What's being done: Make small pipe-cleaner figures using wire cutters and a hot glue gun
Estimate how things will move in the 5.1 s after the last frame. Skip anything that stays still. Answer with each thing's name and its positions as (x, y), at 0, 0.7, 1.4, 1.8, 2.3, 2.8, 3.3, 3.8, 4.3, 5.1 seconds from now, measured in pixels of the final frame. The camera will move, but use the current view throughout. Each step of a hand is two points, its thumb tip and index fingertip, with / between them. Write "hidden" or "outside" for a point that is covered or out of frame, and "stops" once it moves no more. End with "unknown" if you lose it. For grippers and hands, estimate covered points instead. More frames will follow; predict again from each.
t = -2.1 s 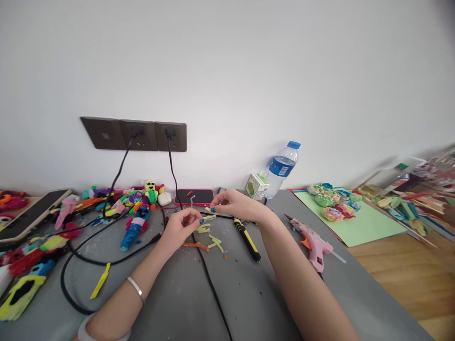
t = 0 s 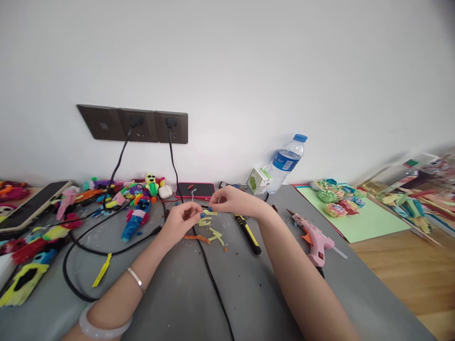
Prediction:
short yellow pipe cleaner piece: (209, 213) (209, 214) (209, 214) (209, 214) (208, 214) (209, 211) (207, 208) (199, 199) (198, 199) (208, 211)
right hand: (212, 210)/(213, 212) (213, 210)/(212, 212) (213, 211)/(214, 214) (213, 211)/(214, 214) (212, 212)/(214, 215) (215, 203)/(215, 206) (213, 198)/(214, 203) (208, 189)/(207, 200) (202, 193)/(204, 204) (219, 212)/(207, 206)

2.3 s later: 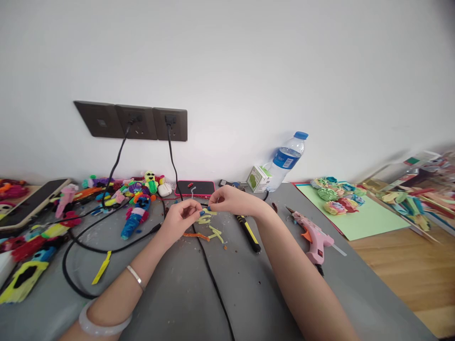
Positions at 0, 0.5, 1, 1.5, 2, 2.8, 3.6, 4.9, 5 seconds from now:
short yellow pipe cleaner piece: (208, 212) (209, 209) (206, 206) (198, 197) (197, 197) (207, 209) (211, 214) stops
left hand: (201, 210)/(200, 213) (201, 210)/(199, 211) (197, 208)/(197, 209) (186, 204)/(189, 205) (186, 204)/(190, 208) (196, 213)/(199, 220) (199, 216)/(202, 225) stops
right hand: (211, 210)/(214, 213) (214, 201)/(214, 204) (213, 196)/(214, 201) (208, 187)/(207, 198) (201, 191)/(203, 202) (218, 210)/(207, 204) (220, 213)/(211, 212) (214, 216)/(208, 216) (214, 216)/(208, 216)

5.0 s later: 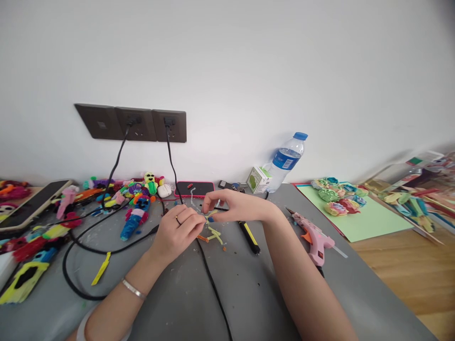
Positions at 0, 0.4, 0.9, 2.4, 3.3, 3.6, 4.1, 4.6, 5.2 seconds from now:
short yellow pipe cleaner piece: (208, 217) (207, 217) (207, 213) (202, 202) (202, 202) (202, 202) (200, 201) (195, 197) (196, 197)
short yellow pipe cleaner piece: (220, 241) (220, 241) (220, 241) (220, 241) (220, 241) (220, 241) (220, 241) (220, 241) (222, 224)
left hand: (199, 219)/(203, 224) (200, 219)/(205, 224) (197, 215)/(201, 220) (199, 204)/(195, 209) (198, 206)/(195, 210) (198, 206)/(195, 210) (197, 206)/(193, 205) (194, 201)/(189, 203) (194, 203)/(189, 202)
right hand: (213, 217)/(207, 217) (213, 217)/(207, 218) (217, 209)/(207, 209) (210, 201)/(205, 201) (213, 200)/(207, 198) (212, 201)/(208, 200) (227, 197)/(221, 196) (219, 235)/(217, 234) (226, 230)/(214, 227)

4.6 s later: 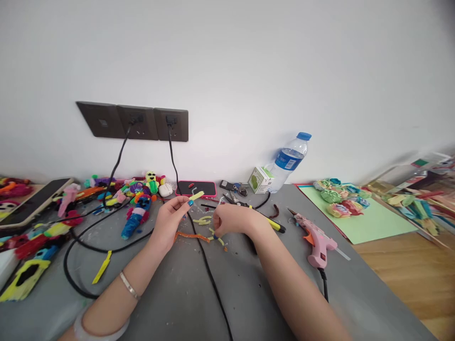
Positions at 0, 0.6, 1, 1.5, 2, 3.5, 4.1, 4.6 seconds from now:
short yellow pipe cleaner piece: (197, 196) (198, 196) (199, 197) (206, 206) (209, 212) (206, 213) (206, 207) (205, 206)
short yellow pipe cleaner piece: (221, 242) (224, 224) (225, 214) (214, 189) (206, 205) (204, 211) (205, 205) (204, 204)
left hand: (196, 201)/(191, 202) (195, 203)/(191, 202) (196, 204)/(192, 203) (202, 210)/(200, 211) (206, 213)/(203, 215) (207, 214)/(204, 215) (195, 210)/(196, 212) (193, 210)/(195, 212)
right hand: (221, 236)/(218, 234) (228, 231)/(215, 227) (236, 220)/(222, 216) (221, 191)/(211, 191) (213, 203)/(203, 204) (214, 208)/(213, 206) (211, 196)/(208, 198) (210, 208)/(203, 205)

